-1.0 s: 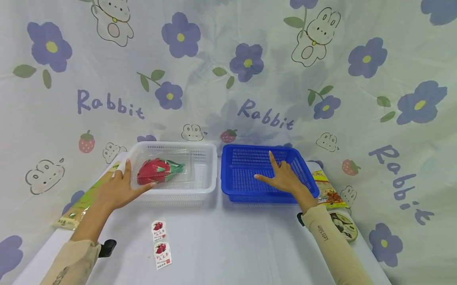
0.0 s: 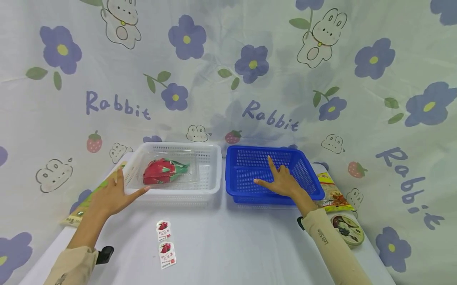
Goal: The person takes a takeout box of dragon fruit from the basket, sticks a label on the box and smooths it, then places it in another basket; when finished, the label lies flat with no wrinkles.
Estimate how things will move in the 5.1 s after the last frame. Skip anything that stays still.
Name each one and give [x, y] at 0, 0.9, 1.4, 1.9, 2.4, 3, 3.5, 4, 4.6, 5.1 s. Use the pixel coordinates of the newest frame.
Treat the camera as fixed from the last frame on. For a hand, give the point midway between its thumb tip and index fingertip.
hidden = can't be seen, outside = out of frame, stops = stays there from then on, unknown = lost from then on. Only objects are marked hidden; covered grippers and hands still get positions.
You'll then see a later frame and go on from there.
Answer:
right hand: [260, 170] [252, 171] [248, 173] [240, 172] [230, 172] [218, 172] [216, 173] [215, 172] [202, 171] [196, 172]

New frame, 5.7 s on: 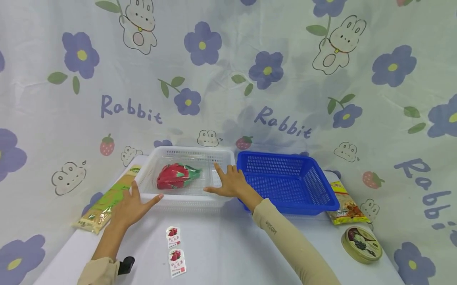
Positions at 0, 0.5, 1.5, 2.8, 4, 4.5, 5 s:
right hand: [205, 177] [200, 177] [201, 178] [199, 178] [196, 173] [198, 169] [200, 170]

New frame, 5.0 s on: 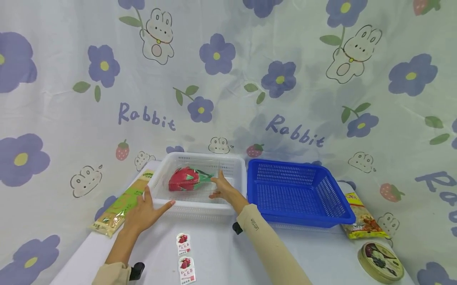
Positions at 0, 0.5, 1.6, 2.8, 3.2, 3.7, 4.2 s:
clear plastic box of dragon fruit: [193, 177] [195, 174] [203, 175] [211, 178] [212, 182] [218, 190] [223, 200]
left hand: [151, 196] [150, 195] [174, 179] [182, 181] [181, 185] [186, 193] [191, 204]
right hand: [212, 176] [214, 174] [226, 174] [237, 175] [239, 180] [247, 192] [253, 204]

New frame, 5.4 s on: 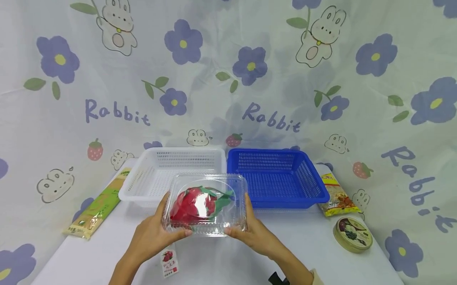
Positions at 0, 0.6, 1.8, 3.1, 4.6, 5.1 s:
clear plastic box of dragon fruit: [206, 204] [210, 209] [213, 218] [221, 223] [223, 222] [216, 223]
left hand: [173, 211] [176, 221] [181, 235] [187, 242] [188, 245] [158, 247]
right hand: [234, 209] [237, 219] [239, 232] [244, 240] [245, 242] [246, 245]

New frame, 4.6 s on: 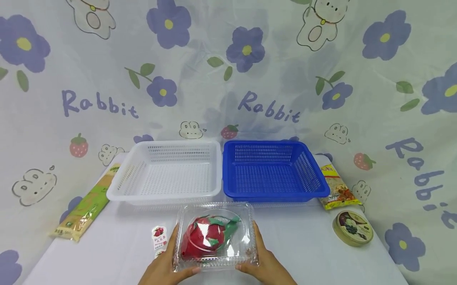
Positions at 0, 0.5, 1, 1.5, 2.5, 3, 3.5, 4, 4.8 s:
white label backing strip: [160, 248] [160, 248] [160, 248] [142, 253] [133, 239] [190, 270] [186, 272] [192, 270] [180, 270]
dragon fruit label sticker: [159, 237] [159, 237] [159, 237] [154, 235] [159, 210] [205, 233] [198, 246] [202, 241] hidden
left hand: [182, 248] [150, 251] [147, 243] [148, 248] [160, 231] [199, 264] [196, 267] [197, 267] [176, 263]
right hand: [242, 243] [244, 246] [245, 247] [246, 248] [224, 243] [193, 247] [191, 252] [191, 251] [214, 219]

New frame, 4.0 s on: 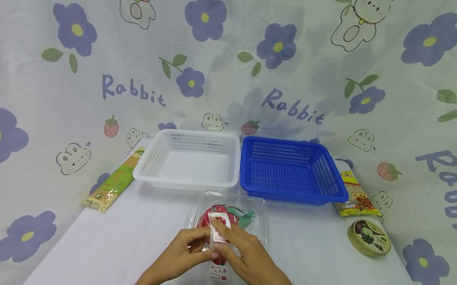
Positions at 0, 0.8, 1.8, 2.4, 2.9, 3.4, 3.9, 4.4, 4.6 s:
white label backing strip: [220, 247] [202, 248] [178, 218] stops
dragon fruit label sticker: [221, 227] hidden [236, 216] [235, 218] stops
left hand: [214, 250] [193, 244] [171, 211] [172, 206] [187, 219] [192, 225] [196, 233] stops
right hand: [209, 235] [232, 208] [228, 216] [226, 222] [228, 217] [229, 214] [227, 222] [228, 225] [231, 221]

